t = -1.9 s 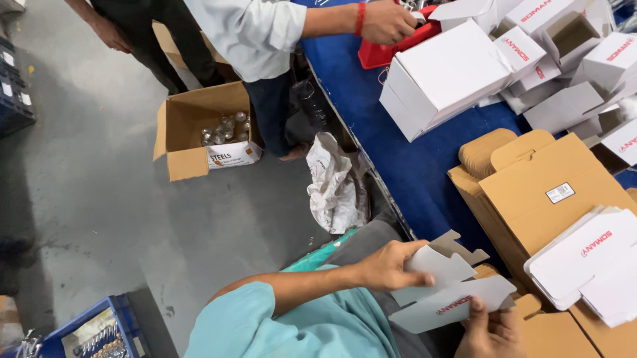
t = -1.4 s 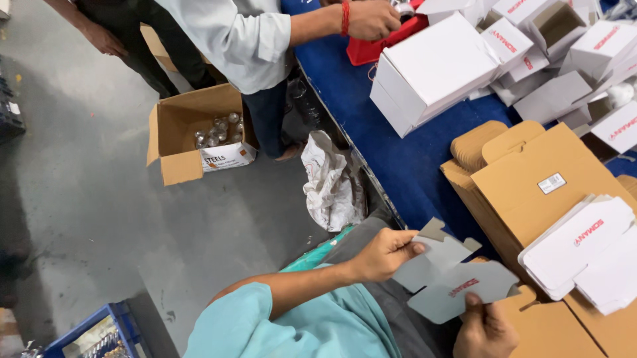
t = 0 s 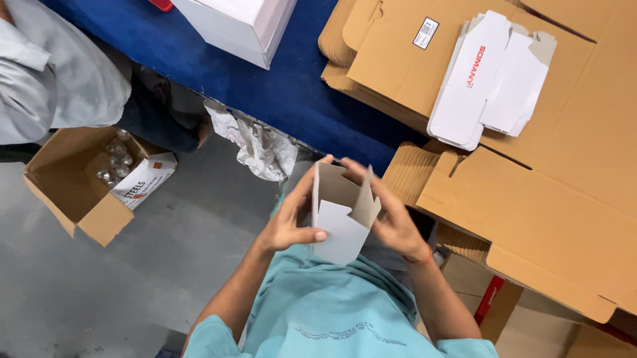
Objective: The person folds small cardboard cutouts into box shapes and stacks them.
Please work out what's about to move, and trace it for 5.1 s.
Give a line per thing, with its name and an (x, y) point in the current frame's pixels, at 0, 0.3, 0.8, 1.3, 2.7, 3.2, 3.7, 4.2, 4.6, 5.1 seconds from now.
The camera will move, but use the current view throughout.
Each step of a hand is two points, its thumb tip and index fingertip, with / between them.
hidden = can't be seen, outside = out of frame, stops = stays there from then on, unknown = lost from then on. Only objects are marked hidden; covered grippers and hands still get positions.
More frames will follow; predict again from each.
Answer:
small white SOMANY box: (343, 214) (337, 196) (331, 198) (326, 189) (323, 190) (329, 195) (332, 178) (333, 202) stops
left hand: (326, 235)/(325, 163) (319, 205)/(325, 171) (326, 208)/(312, 173) (313, 185)/(311, 160) (315, 177)/(320, 169) (320, 175)/(323, 169) (341, 211)/(311, 159) (336, 222)/(331, 176) (339, 217)/(327, 176) (335, 213)/(328, 179)
right hand: (359, 212)/(361, 172) (340, 224)/(355, 172) (342, 214)/(346, 188) (334, 191)/(346, 168) (328, 189)/(325, 169) (334, 186)/(330, 168) (362, 175)/(354, 187) (349, 206)/(354, 194) (347, 192)/(358, 181) (347, 192)/(356, 190)

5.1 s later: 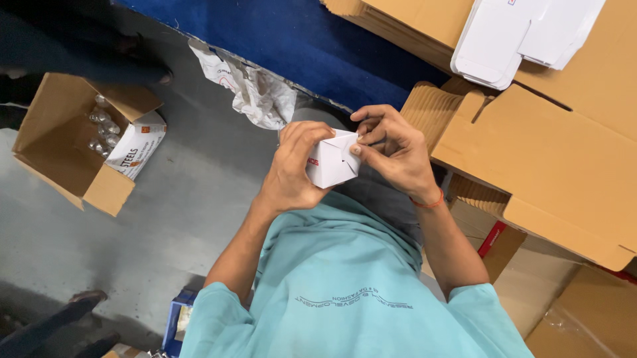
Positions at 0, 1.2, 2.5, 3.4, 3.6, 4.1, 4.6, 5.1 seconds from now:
small white SOMANY box: (332, 158) (338, 154) (339, 157) (340, 151) (338, 153) outside outside outside
left hand: (339, 173)/(331, 135) (345, 170)/(338, 133) (344, 168)/(343, 133) (347, 164)/(341, 127) (348, 167)/(341, 126) outside outside (510, 17)/outside
right hand: (353, 150)/(362, 147) (366, 142)/(369, 139) (357, 152)/(362, 146) (353, 149)/(363, 126) (354, 166)/(357, 127) (386, 170)/(391, 132) (470, 102)/(512, 66) (460, 98)/(496, 59)

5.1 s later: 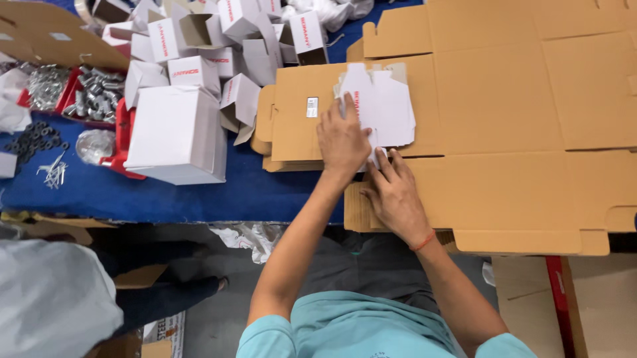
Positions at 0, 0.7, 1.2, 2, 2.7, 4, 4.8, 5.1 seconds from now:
small white SOMANY box: (378, 107) (383, 108) (383, 110) (364, 160) (325, 227) (322, 253) (297, 236) (284, 238)
left hand: (368, 132)/(346, 95) (377, 133)/(366, 98) (377, 132)/(363, 97) (337, 179)/(336, 170) (305, 243)/(316, 219) (299, 251)/(306, 236) (290, 246)/(256, 224) (329, 276)/(254, 221)
right hand: (365, 190)/(371, 160) (373, 187)/(372, 164) (372, 188)/(372, 166) (389, 198)/(404, 175) (344, 239)/(344, 230) (345, 237)/(341, 228) (336, 246)/(333, 238) (315, 273)/(309, 249)

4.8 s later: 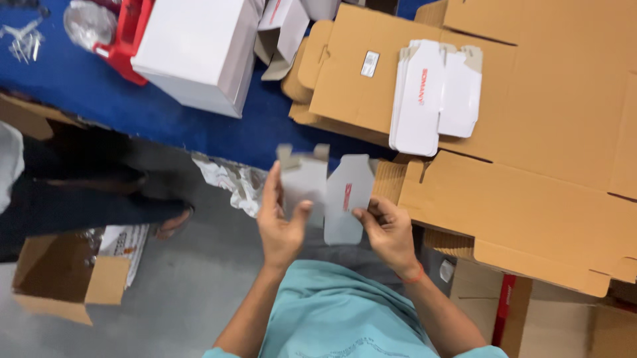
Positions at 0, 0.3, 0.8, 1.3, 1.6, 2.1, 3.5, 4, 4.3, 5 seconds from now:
small white SOMANY box: (326, 194) (317, 193) (317, 222) (319, 214) (312, 211) (309, 212) (302, 206) (298, 209) (297, 210) (303, 210)
left hand: (313, 203)/(280, 170) (347, 242)/(283, 167) (305, 233)/(281, 173) (303, 220)/(305, 185) (316, 255)/(293, 184) (326, 234)/(287, 191) (287, 215)/(276, 183) (291, 209)/(281, 185) (289, 211)/(280, 185) (285, 204)/(293, 188)
right hand: (356, 213)/(354, 204) (333, 236)/(332, 211) (351, 234)/(339, 194) (316, 245)/(330, 189) (322, 231)/(328, 187) (325, 226)/(330, 221) (310, 204)/(308, 180) (306, 211)/(304, 183) (304, 215)/(303, 185) (308, 205)/(301, 190)

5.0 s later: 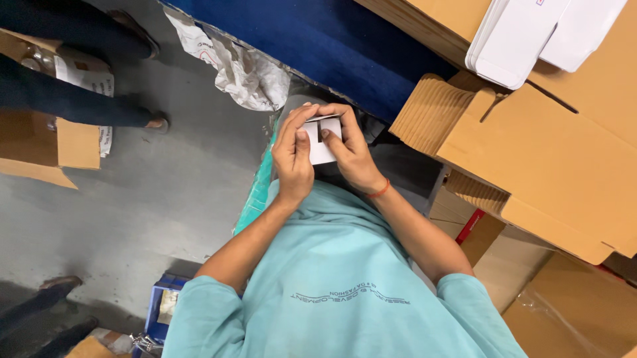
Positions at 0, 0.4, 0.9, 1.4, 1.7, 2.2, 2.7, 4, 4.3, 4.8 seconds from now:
small white SOMANY box: (320, 139) (317, 145) (321, 145) (339, 160) (343, 159) (342, 166) (344, 168) hidden outside outside
flat white SOMANY box cutout: (540, 33) (540, 33) (540, 33) (540, 33) (540, 33) (540, 33) (540, 33) (540, 33) (540, 33) outside
left hand: (303, 128)/(314, 110) (285, 127)/(300, 93) (329, 169)/(310, 118) (336, 176)/(335, 137) (338, 175)/(338, 137) (340, 178)/(343, 143) (341, 181)/(346, 143) unknown
right hand: (326, 133)/(321, 113) (334, 134)/(325, 121) (378, 152)/(353, 144) (351, 165)/(361, 153) (352, 154)/(365, 146) (358, 164)/(370, 162) (354, 163)/(369, 142) (396, 152)/(408, 117) (394, 151)/(400, 122) (398, 157)/(403, 131)

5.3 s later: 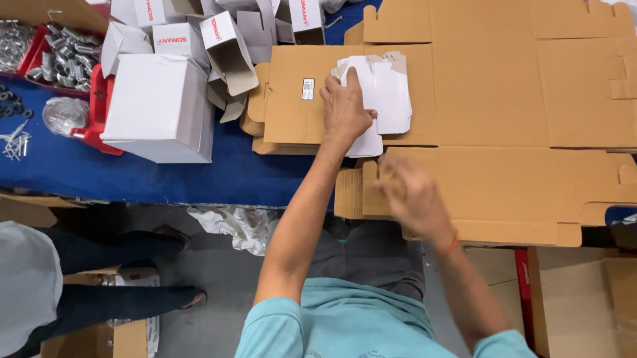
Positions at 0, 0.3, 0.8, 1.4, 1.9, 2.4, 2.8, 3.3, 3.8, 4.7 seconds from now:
flat white SOMANY box cutout: (376, 99) (373, 99) (379, 85) (407, 85) (407, 92) (401, 95) (403, 96) (399, 93) (387, 94) (323, 204)
left hand: (373, 116)/(351, 67) (373, 113)/(350, 78) (368, 97)/(360, 65) (359, 100)/(359, 79) (340, 97)/(332, 80) (336, 100)/(324, 85) (336, 100)/(324, 86) (334, 99)/(323, 83) (356, 110)/(349, 103) (273, 213)/(271, 211)
right hand: (381, 184)/(386, 162) (382, 144)/(405, 106) (377, 149)/(397, 116) (374, 153)/(386, 131) (353, 151)/(382, 115) (352, 151)/(379, 115) (354, 152)/(381, 116) (353, 153)/(380, 117) (384, 147)/(417, 106) (316, 237)/(315, 220)

